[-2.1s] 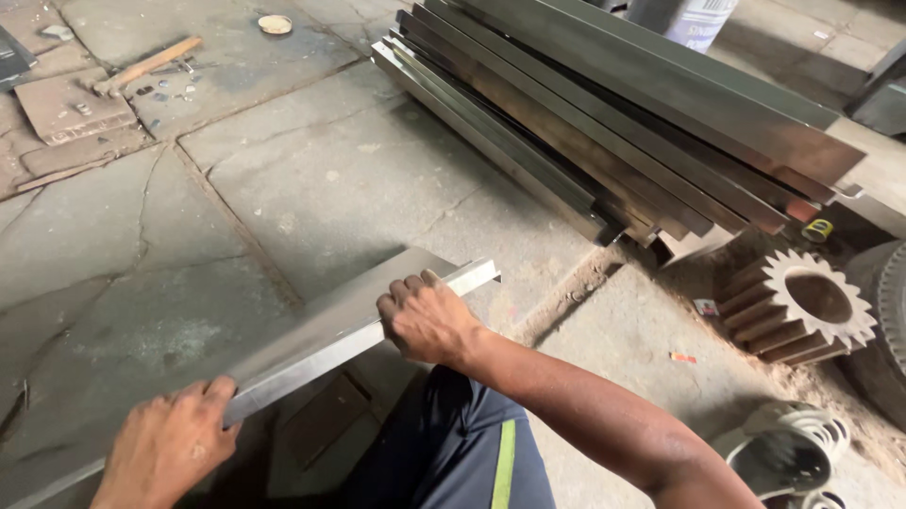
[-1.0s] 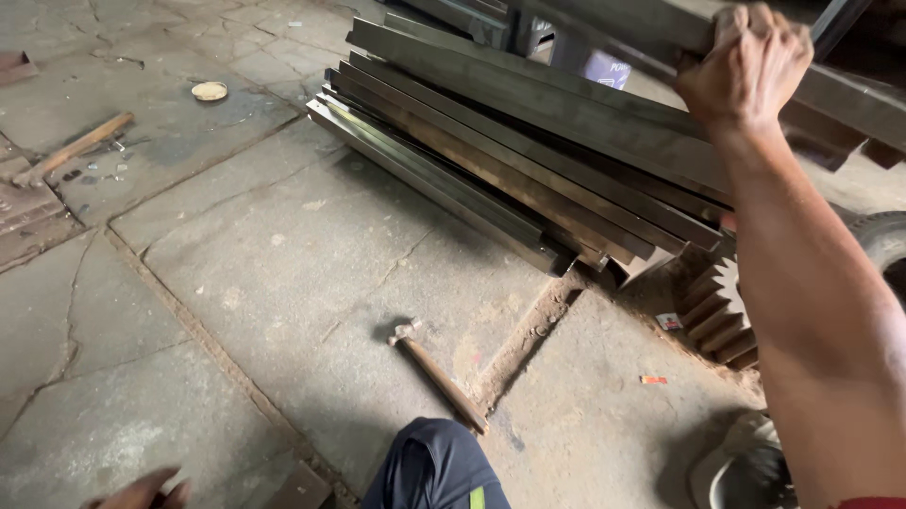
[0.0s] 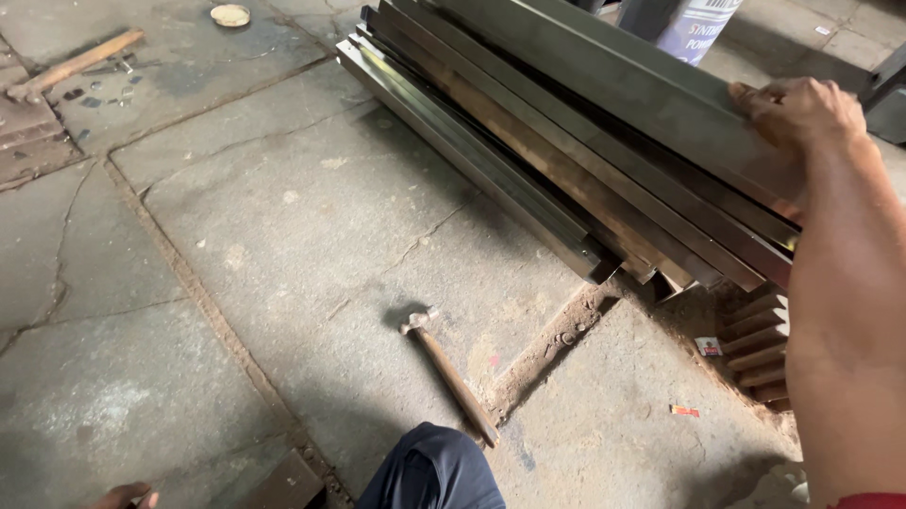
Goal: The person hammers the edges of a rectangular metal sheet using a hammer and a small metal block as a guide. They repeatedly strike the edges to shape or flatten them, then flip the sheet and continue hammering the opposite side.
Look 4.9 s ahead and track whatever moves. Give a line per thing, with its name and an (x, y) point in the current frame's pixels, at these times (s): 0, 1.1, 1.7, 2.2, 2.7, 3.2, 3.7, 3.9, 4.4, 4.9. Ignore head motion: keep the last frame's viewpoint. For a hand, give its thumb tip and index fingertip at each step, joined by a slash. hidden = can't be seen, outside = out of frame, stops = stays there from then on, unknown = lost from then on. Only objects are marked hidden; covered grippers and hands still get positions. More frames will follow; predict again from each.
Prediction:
shiny folded sheet-metal panel: hidden hidden hidden outside outside (105, 427) (160, 387) (147, 405) stops
wooden-handled ball-peen hammer: (452, 376) (452, 376) (452, 376) (452, 376) (452, 376) (484, 322) (408, 270) (354, 266) (337, 245) (322, 223)
small rusty metal block: (286, 485) (286, 485) (321, 475) (325, 479) (336, 470) (331, 422) stops
left hand: (148, 479)/(136, 478) outside outside unknown
right hand: (735, 93)/(762, 105) (326, 447)/(331, 431) (322, 484)/(321, 470) (312, 506)/(311, 491) (335, 462)/(338, 437) (480, 319)/(503, 305) (411, 289)/(409, 266) (358, 284)/(340, 262) (340, 264)/(334, 249) (329, 246)/(310, 220)

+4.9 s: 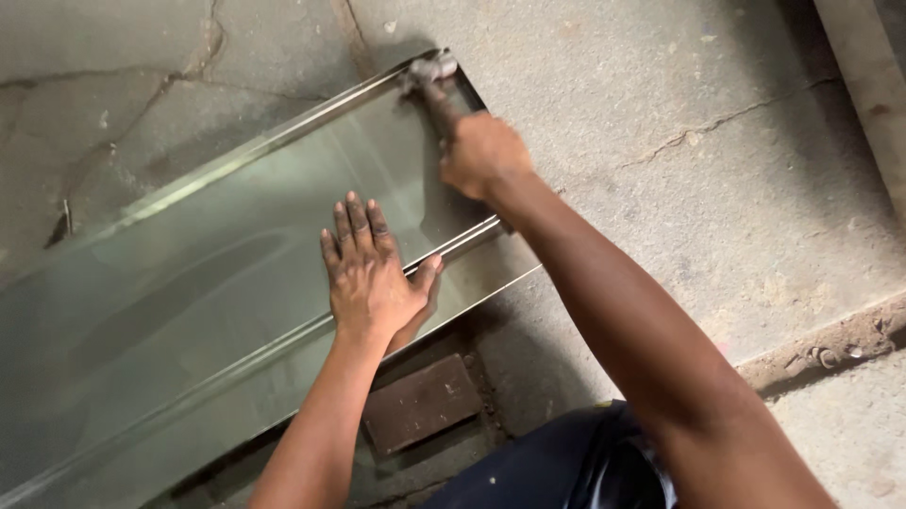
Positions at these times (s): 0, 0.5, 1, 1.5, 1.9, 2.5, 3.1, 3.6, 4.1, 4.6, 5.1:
shiny folded sheet-metal panel: (219, 311) (219, 311) (219, 311) (219, 311) (219, 311) (116, 389) (166, 399) (203, 385) (188, 442) stops
wooden-handled ball-peen hammer: (464, 141) (478, 200) (547, 277) (651, 332) (651, 343) (646, 362) stops
small rusty metal block: (420, 404) (420, 404) (420, 404) (420, 404) (420, 404) (424, 395) (391, 346) stops
left hand: (439, 261)/(366, 205) (436, 267)/(364, 216) (437, 271)/(366, 219) (450, 377)/(436, 307) (362, 464)/(348, 407) (421, 483)/(394, 409) (397, 409)/(375, 354) (403, 402)/(368, 360) (398, 398)/(370, 369) (402, 399)/(376, 370) (405, 396)/(377, 374)
right hand: (458, 158)/(436, 98) (466, 210)/(448, 134) (530, 287)/(506, 225) (639, 318)/(642, 271) (656, 307)/(628, 290) (490, 295)/(473, 297) (478, 335)/(469, 329) (456, 317)/(468, 302) (452, 316)/(465, 307) (436, 327)/(462, 321) (435, 316)/(452, 308)

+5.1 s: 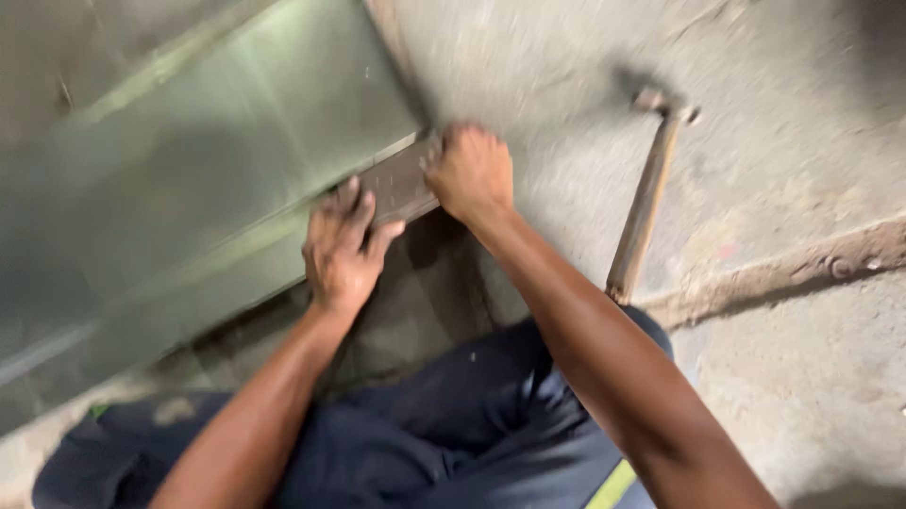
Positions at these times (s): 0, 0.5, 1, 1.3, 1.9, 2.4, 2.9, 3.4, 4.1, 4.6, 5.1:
wooden-handled ball-peen hammer: (644, 195) (604, 185) (522, 221) (537, 223) (520, 237) (536, 257) (515, 267) (522, 240) (551, 196) (524, 222) (505, 239)
small rusty metal block: (394, 188) (401, 189) (405, 185) (403, 197) (399, 190) (389, 196) (400, 196) (397, 211) (368, 196) (469, 278) (479, 277)
left hand: (398, 229)/(369, 200) (396, 234)/(370, 206) (397, 241)/(370, 216) (396, 239)/(368, 216) (391, 237)/(365, 216) (389, 236)/(358, 216) (392, 239)/(358, 203) (389, 254)/(358, 201) (360, 231)/(333, 247) (441, 278)/(397, 277) (397, 252)/(381, 218)
right hand: (432, 156)/(451, 151) (583, 170)/(611, 120) (515, 182)/(527, 133) (509, 193)/(518, 141) (512, 199)/(523, 153) (515, 223)/(525, 172) (503, 224)/(512, 175) (509, 199)/(513, 147) (544, 160)/(553, 114) (515, 181)/(518, 136) (496, 200)/(500, 150)

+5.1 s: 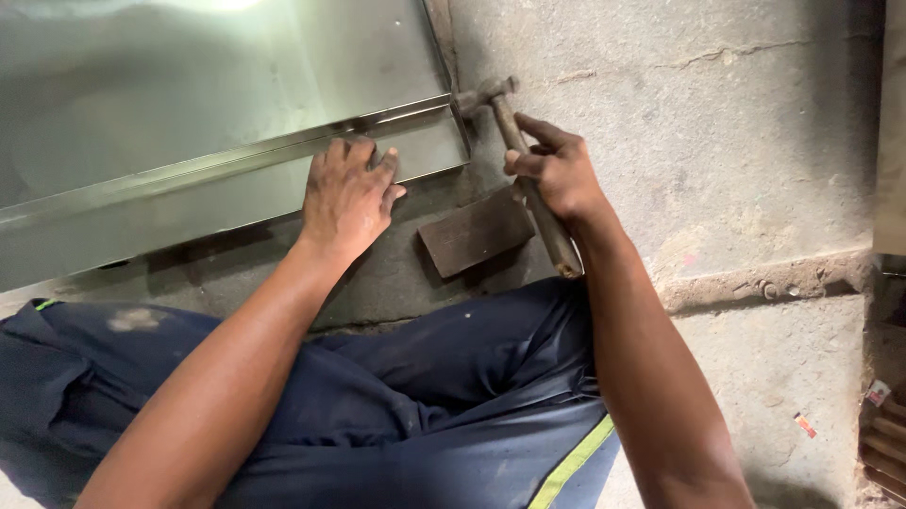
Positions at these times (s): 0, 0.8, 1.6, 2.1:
wooden-handled ball-peen hammer: (529, 180) (472, 213) (519, 184) (544, 186)
left hand: (402, 186)/(396, 147) (404, 180)/(390, 150) (403, 185)/(394, 129) (476, 139)/(439, 106)
right hand: (516, 153)/(524, 112) (480, 253)/(461, 187) (524, 166)/(519, 130) (552, 165)/(552, 131)

